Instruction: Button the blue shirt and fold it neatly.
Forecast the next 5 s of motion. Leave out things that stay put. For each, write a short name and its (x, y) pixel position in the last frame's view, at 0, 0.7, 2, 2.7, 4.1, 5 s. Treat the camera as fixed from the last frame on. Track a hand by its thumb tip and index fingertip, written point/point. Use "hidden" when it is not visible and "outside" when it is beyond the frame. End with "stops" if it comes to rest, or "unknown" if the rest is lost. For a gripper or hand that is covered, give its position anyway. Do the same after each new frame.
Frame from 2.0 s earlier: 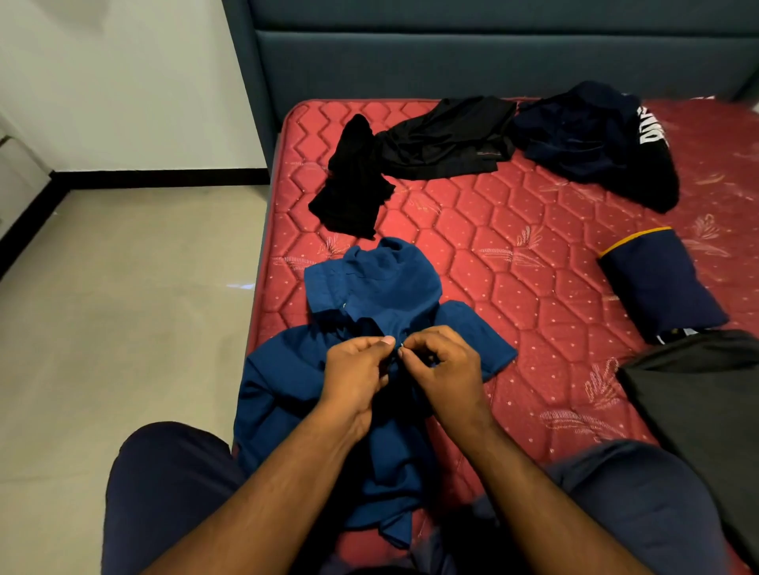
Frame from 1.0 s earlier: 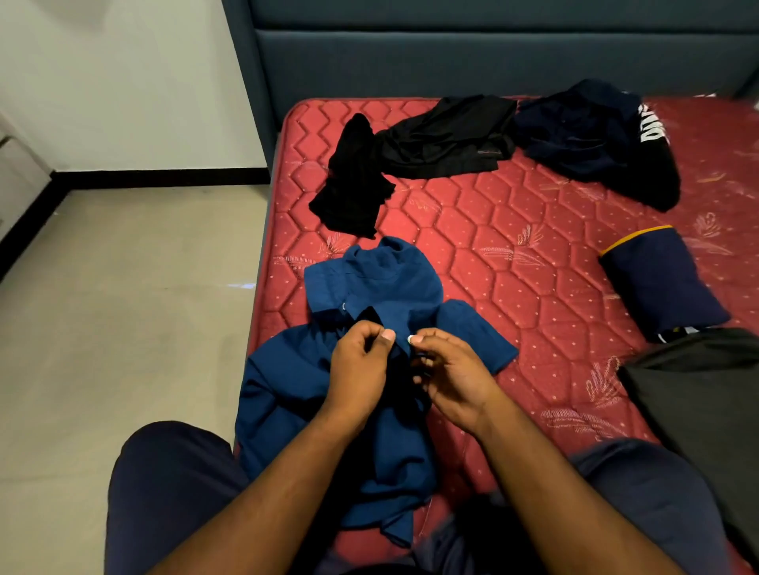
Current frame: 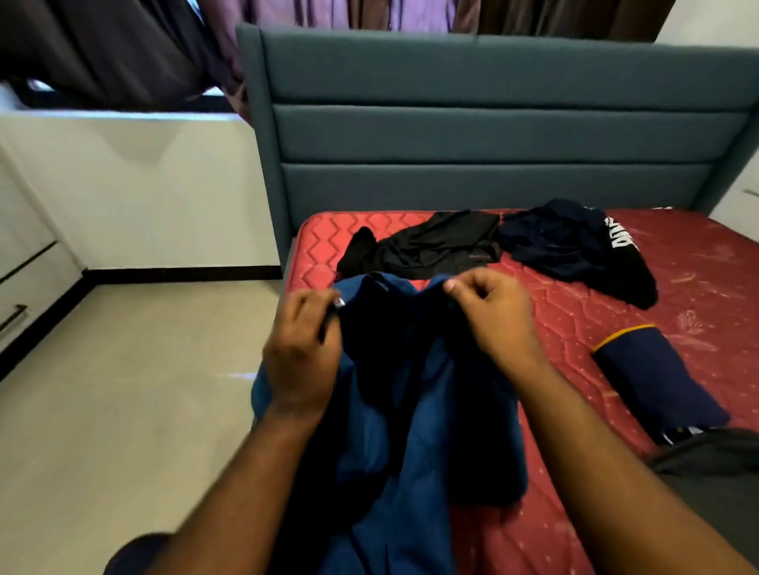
blue button-up shirt: (385, 421) (393, 498) (388, 504) (390, 507) (374, 455) (400, 494)
left hand: (332, 314)/(337, 298) (380, 458)/(378, 453) (399, 460)/(371, 441) (392, 451)/(372, 443) (322, 301)/(318, 299) (401, 477)/(397, 472)
right hand: (444, 289)/(450, 305) (424, 439)/(422, 433) (411, 457)/(409, 470) (400, 460)/(404, 472) (454, 309)/(449, 309) (419, 473)/(415, 458)

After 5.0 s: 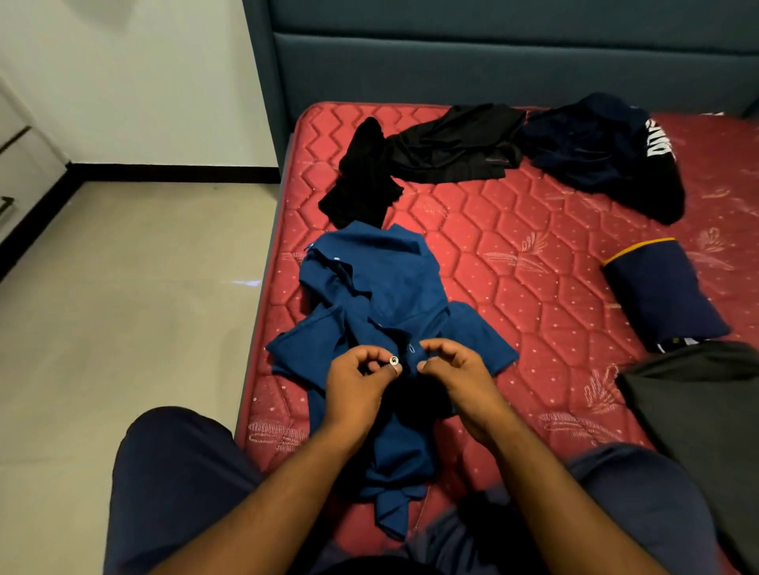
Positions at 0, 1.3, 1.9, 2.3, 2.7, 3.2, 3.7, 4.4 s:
blue button-up shirt: (397, 382) (398, 384) (399, 384) (404, 380) (395, 383) (387, 372) (396, 348) (400, 377)
left hand: (399, 367)/(395, 362) (408, 359)/(410, 352) (407, 352)/(404, 355) (384, 347)/(390, 352) (392, 338)/(398, 345) (379, 412)/(373, 396) (368, 254)/(365, 249) (400, 347)/(402, 341)
right hand: (417, 365)/(414, 352) (417, 353)/(413, 359) (414, 351)/(416, 359) (404, 351)/(407, 358) (404, 346)/(403, 351) (429, 366)/(424, 366) (423, 218)/(452, 240) (429, 339)/(429, 335)

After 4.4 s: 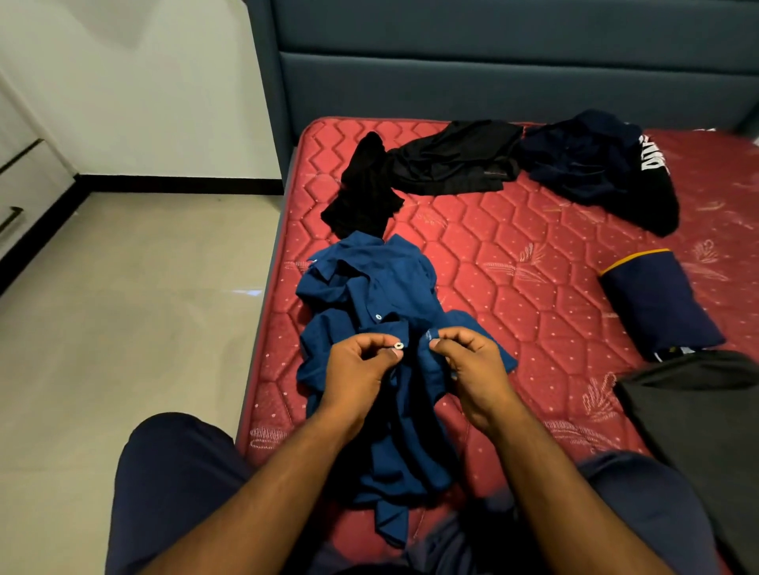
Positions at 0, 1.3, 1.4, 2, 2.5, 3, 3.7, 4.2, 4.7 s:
blue button-up shirt: (401, 382) (407, 384) (408, 383) (393, 381) (407, 372) (409, 371) (417, 375) (417, 381) (417, 383)
left hand: (401, 353)/(403, 346) (405, 364)/(401, 349) (408, 361)/(404, 350) (403, 346)/(409, 346) (403, 383)/(396, 369) (410, 378)/(399, 371) (410, 344)/(415, 343) (412, 348)/(422, 350) (412, 351)/(417, 354)
right hand: (429, 345)/(429, 340) (410, 369)/(416, 368) (413, 361)/(418, 361) (414, 344)/(421, 344) (424, 362)/(430, 361) (463, 368)/(463, 370) (437, 352)/(441, 345) (430, 355)/(433, 350) (425, 358)/(425, 356)

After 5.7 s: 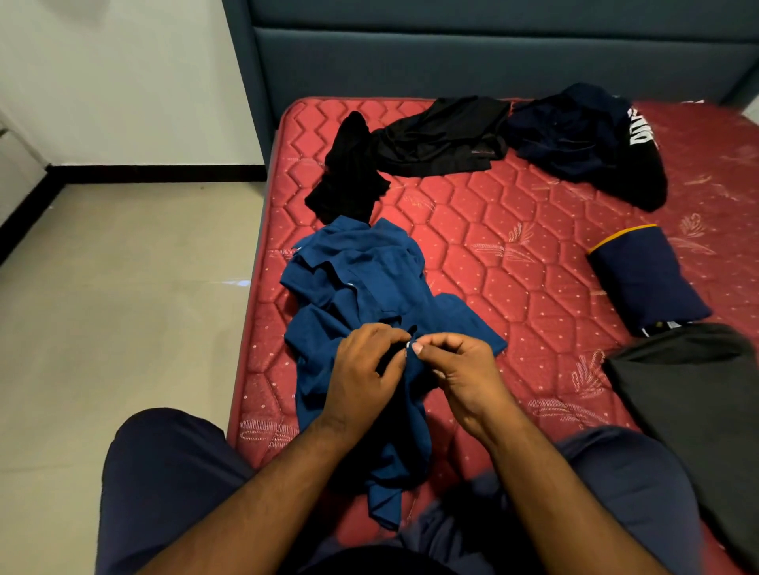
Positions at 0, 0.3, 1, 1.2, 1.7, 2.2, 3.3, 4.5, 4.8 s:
blue button-up shirt: (407, 370) (403, 371) (396, 373) (397, 373) (396, 373) (381, 360) (381, 362) (370, 361) (374, 360)
left hand: (406, 346)/(408, 338) (407, 345)/(407, 340) (410, 340)/(415, 342) (403, 336)/(409, 340) (394, 332)/(404, 338) (379, 342)/(374, 340) (350, 316)/(348, 324) (343, 293)/(332, 260) (347, 286)/(366, 261)
right hand: (411, 348)/(413, 345) (414, 348)/(412, 343) (417, 345)/(416, 342) (407, 344)/(409, 346) (408, 343)/(410, 342) (434, 308)/(425, 309) (429, 354)/(430, 345) (369, 317)/(374, 295) (391, 324)/(376, 301)

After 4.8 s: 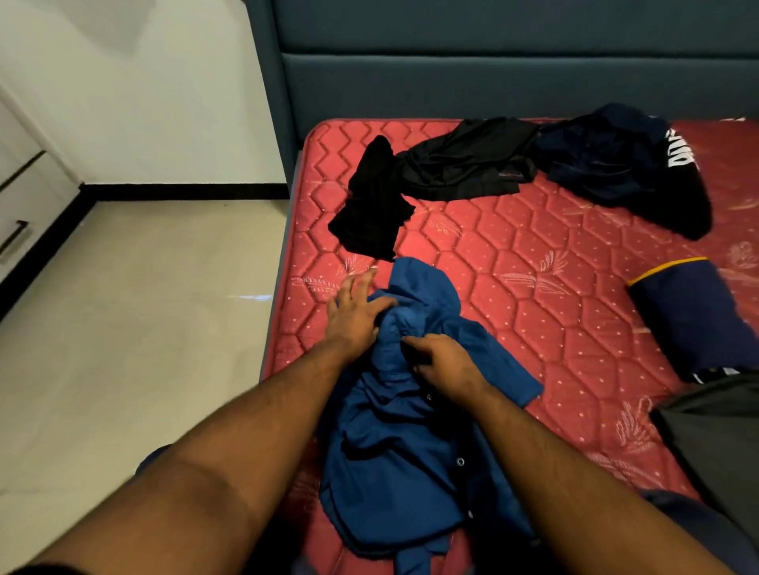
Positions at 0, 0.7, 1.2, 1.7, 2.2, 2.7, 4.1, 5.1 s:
blue button-up shirt: (401, 403) (417, 426) (427, 429) (427, 426) (429, 406) (432, 387) (411, 329) (411, 331)
left hand: (372, 323)/(393, 296) (418, 310)/(408, 323) (419, 307)/(431, 291) (387, 297)/(385, 294) (373, 243)/(345, 250) (446, 188)/(426, 215) (332, 180)/(344, 175) (389, 394)/(385, 367)
right hand: (419, 366)/(403, 339) (486, 352)/(462, 336) (477, 328)/(473, 319) (486, 320)/(487, 325) (489, 302)/(494, 304) (490, 273)/(498, 272) (506, 169)/(493, 150) (480, 406)/(470, 393)

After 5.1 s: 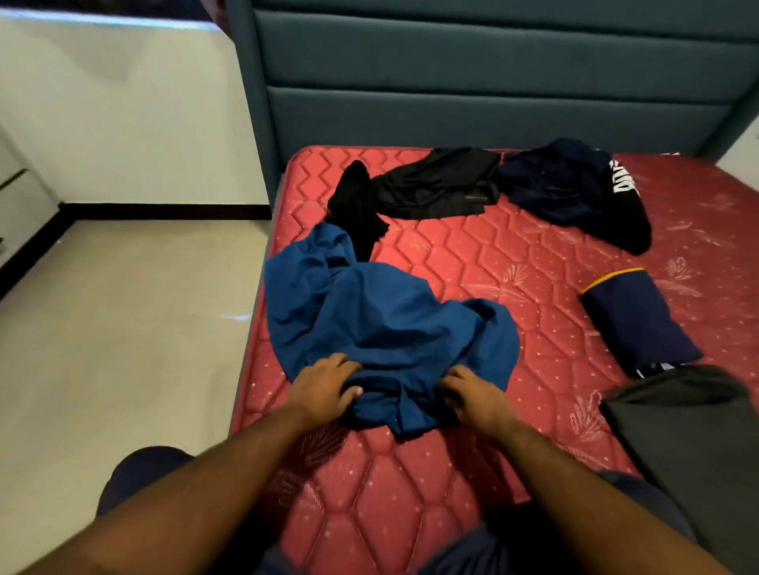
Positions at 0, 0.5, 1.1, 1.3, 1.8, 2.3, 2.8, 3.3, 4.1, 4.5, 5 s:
blue button-up shirt: (382, 332) (376, 326) (379, 315) (372, 320) (363, 352) (355, 364) (329, 347) (341, 350) (344, 362) (343, 378) (343, 368)
left hand: (361, 390)/(358, 367) (295, 378)/(311, 349) (332, 353)/(351, 348) (278, 351)/(292, 345) (344, 436)/(355, 379) (373, 412)/(358, 383) (223, 333)/(235, 308) (290, 348)/(300, 336) (294, 398)/(304, 377) (296, 418)/(291, 407) (291, 341)/(293, 340)
right hand: (446, 400)/(437, 389) (450, 377)/(454, 349) (478, 364)/(467, 335) (435, 361)/(440, 359) (457, 411)/(450, 395) (420, 413)/(416, 391) (492, 312)/(495, 297) (430, 358)/(429, 353) (424, 412)/(423, 400) (424, 370)/(412, 362) (392, 387)/(384, 343)

